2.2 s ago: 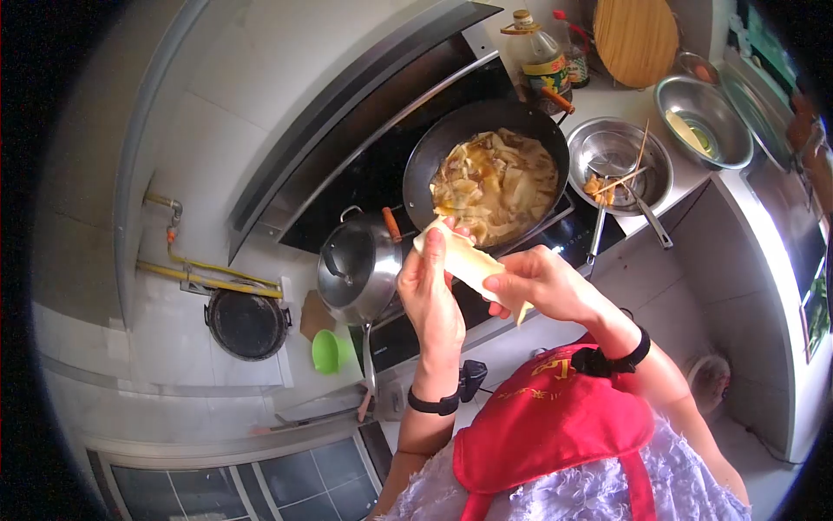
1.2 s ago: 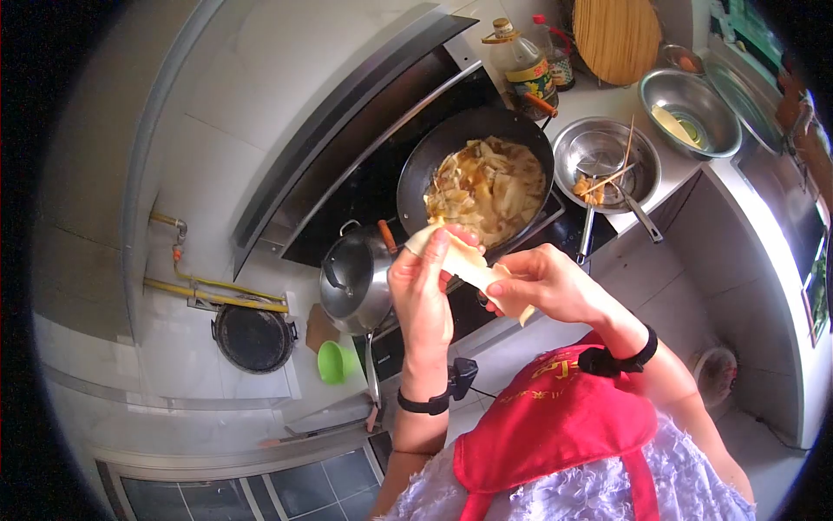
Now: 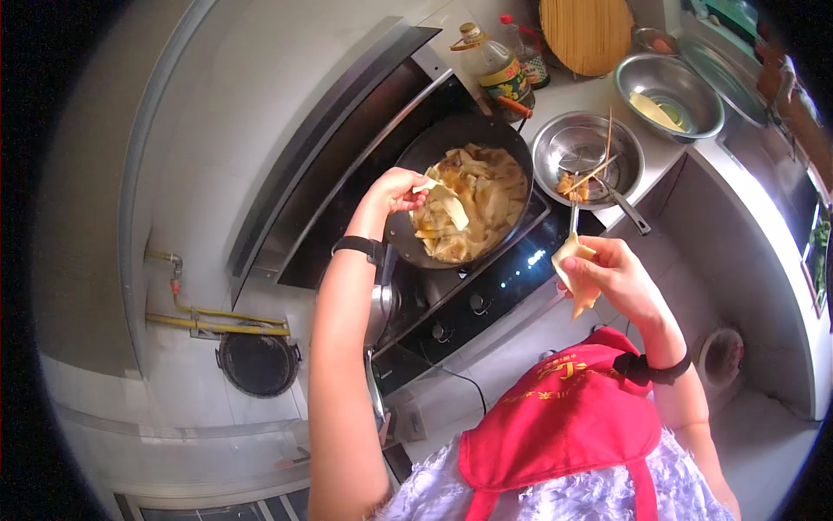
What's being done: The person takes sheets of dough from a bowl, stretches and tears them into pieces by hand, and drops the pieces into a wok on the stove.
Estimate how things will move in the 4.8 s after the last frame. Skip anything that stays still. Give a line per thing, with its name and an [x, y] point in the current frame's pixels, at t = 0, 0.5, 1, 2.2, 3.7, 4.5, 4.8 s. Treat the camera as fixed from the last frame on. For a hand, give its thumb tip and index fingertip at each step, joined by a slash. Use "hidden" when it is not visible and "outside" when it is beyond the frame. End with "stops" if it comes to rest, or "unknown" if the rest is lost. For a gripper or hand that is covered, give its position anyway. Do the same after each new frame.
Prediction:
pale dough strip: [574, 271] [564, 275] [489, 258] [454, 260] [478, 261] [490, 245] [485, 246]
left hand: [427, 177]/[430, 184] [454, 206]/[451, 225] [507, 289]/[507, 267] [376, 279]/[381, 274] [417, 243]/[464, 244] [491, 310]/[495, 300] [488, 319]/[482, 285]
right hand: [568, 256]/[563, 267] [562, 264]/[558, 264] [481, 278]/[482, 261] [517, 232]/[525, 220] [480, 259]/[460, 225] [484, 246]/[484, 190] [477, 249]/[470, 202]

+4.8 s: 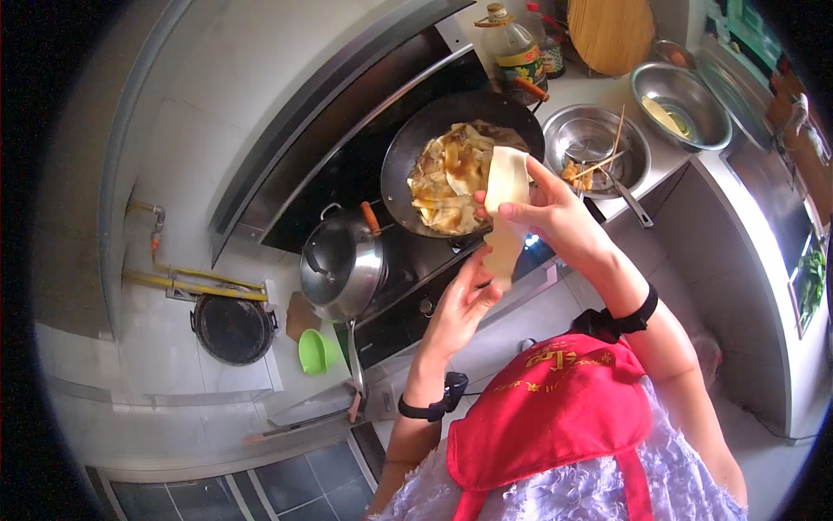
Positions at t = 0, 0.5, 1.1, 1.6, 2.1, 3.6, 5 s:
pale dough strip: [506, 208] [509, 199] [505, 204] [487, 191] [504, 202] [409, 176] hidden
left hand: [502, 286]/[494, 252] [499, 214]/[507, 197] [488, 238]/[498, 237] [511, 246]/[484, 208] [507, 230]/[515, 226] [382, 263]/[383, 253] [471, 258]/[475, 257]
right hand: [503, 208]/[497, 162] [497, 205]/[493, 180] [493, 185]/[493, 165] [471, 204]/[467, 174] [486, 193]/[486, 160] [408, 147]/[395, 143] [707, 115]/[706, 117]

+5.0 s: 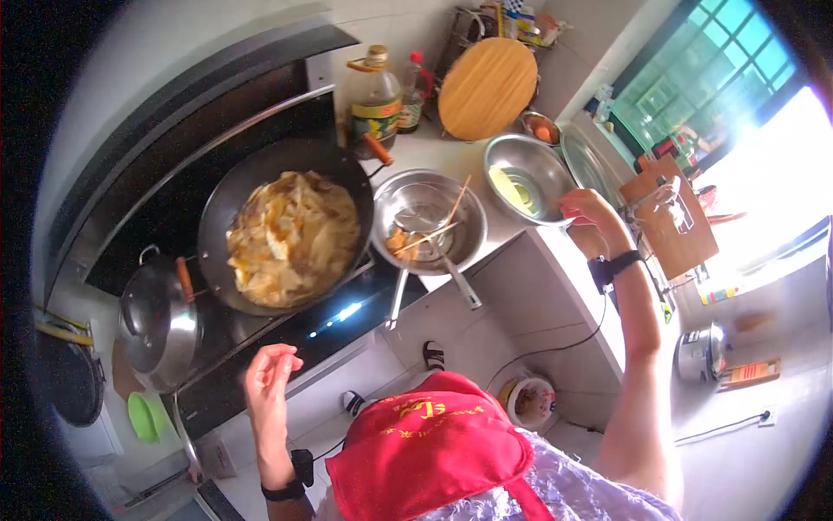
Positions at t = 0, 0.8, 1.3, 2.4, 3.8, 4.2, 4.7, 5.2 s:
pale dough sheet: [508, 190] [508, 190] [515, 197] [553, 180] [219, 286] [203, 252] [219, 241] [491, 181]
left hand: [289, 356]/[293, 353] [416, 286]/[414, 283] [406, 294]/[405, 292] [428, 264]/[427, 264] [187, 243]/[206, 233] [150, 241]/[159, 231] [124, 250]/[138, 243] [80, 267]/[89, 258]
right hand: [562, 201]/[559, 201] [520, 223]/[525, 220] [498, 178]/[492, 169] [548, 162]/[544, 162] [305, 245]/[300, 240] [330, 200]/[321, 199] [409, 178]/[400, 178] [546, 131]/[532, 129]

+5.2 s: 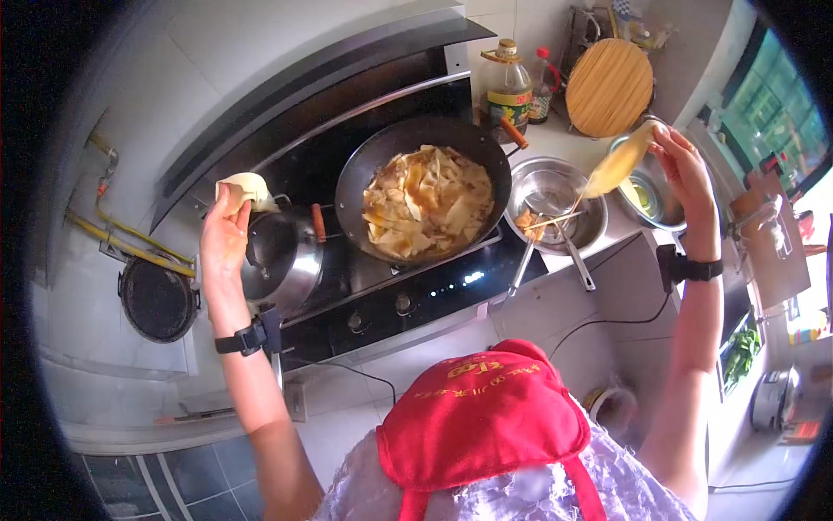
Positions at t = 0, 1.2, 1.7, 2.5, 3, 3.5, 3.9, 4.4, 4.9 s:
pale dough sheet: [617, 164] [558, 201] stops
torn pale dough piece: [249, 191] [429, 224] [439, 198] [440, 210] [419, 213] [424, 229] [418, 237] [376, 199] [293, 188]
left hand: [217, 188]/[227, 183] [409, 179]/[409, 182] [400, 175]/[415, 185] [401, 182]/[404, 186] [378, 170]/[375, 179] [384, 177]/[385, 184] [404, 200]/[400, 200] [331, 162]/[337, 166] [251, 164]/[270, 166]
right hand: [661, 127]/[650, 125] [426, 232]/[423, 219] [436, 212]/[428, 193] [435, 236]/[430, 220] [440, 252]/[437, 246] [423, 206]/[423, 217] [421, 217]/[421, 220] [444, 198]/[443, 202] [466, 189]/[467, 182]

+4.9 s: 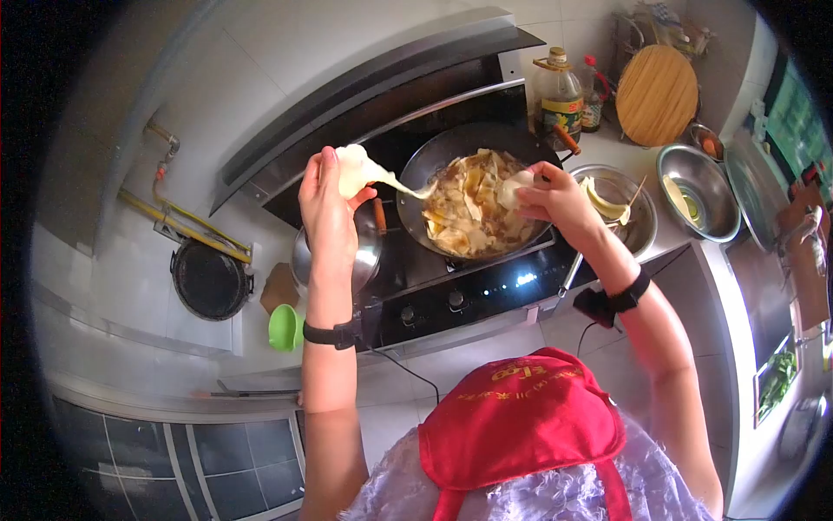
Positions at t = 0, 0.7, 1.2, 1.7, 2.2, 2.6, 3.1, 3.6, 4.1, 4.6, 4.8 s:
pale dough sheet: [604, 203] [604, 203] [604, 203] [604, 203] [604, 203] [604, 203] [604, 203] [604, 203] [607, 197] [605, 169] [586, 155]
torn pale dough piece: [362, 173] [419, 199] [421, 175] [464, 159] [466, 143] [467, 171] [499, 189] [495, 183] hidden hidden hidden
left hand: [324, 149]/[341, 153] [432, 154]/[435, 159] [425, 151]/[430, 152] [471, 129]/[473, 119] [432, 115]/[429, 114] [426, 145]/[419, 145] [482, 155]/[477, 159] [494, 159]/[488, 162] [467, 172]/[454, 163] [455, 231]/[449, 216] [467, 224]/[462, 208]
right hand: [520, 186]/[522, 180] [449, 157]/[452, 140] [486, 157]/[478, 153] [476, 128]/[470, 130] [495, 167]/[485, 178] [523, 191]/[523, 202] [572, 199]/[571, 189] [644, 205]/[641, 206] [622, 217]/[629, 218] [615, 160]/[617, 165] [610, 128]/[605, 127]

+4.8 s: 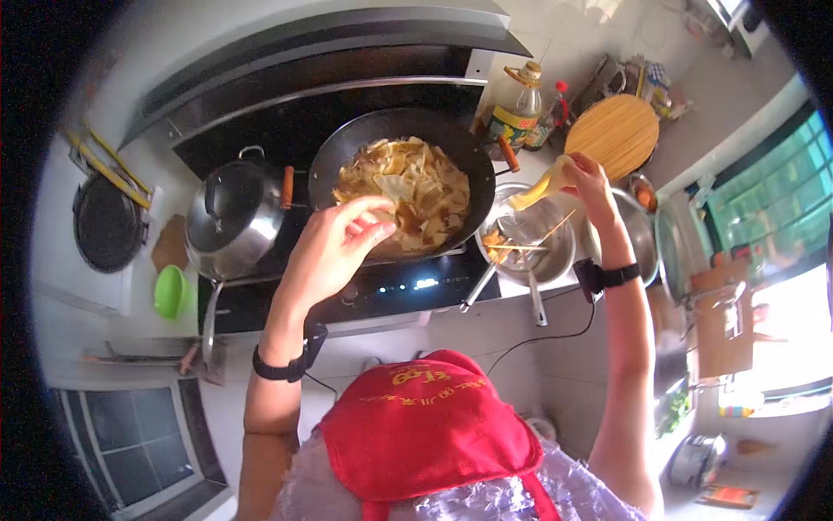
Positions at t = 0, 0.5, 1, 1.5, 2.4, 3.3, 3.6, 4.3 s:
pale dough sheet: [541, 188] [403, 275] [365, 240] [383, 248] [373, 229] [381, 230] [392, 214] [403, 226]
left hand: [389, 230]/[387, 208] [450, 232]/[445, 218] [400, 267]/[401, 250] [392, 227]/[400, 210] [381, 199]/[374, 171] [362, 167]/[364, 155] [374, 172]/[374, 138] [390, 176]/[399, 139]
right hand: [567, 162]/[560, 159] [448, 204]/[458, 205] [385, 197]/[394, 194] [442, 182]/[399, 196] [394, 296]/[401, 256] [414, 267]/[405, 267] [424, 268]/[409, 254] [409, 285]/[405, 282]

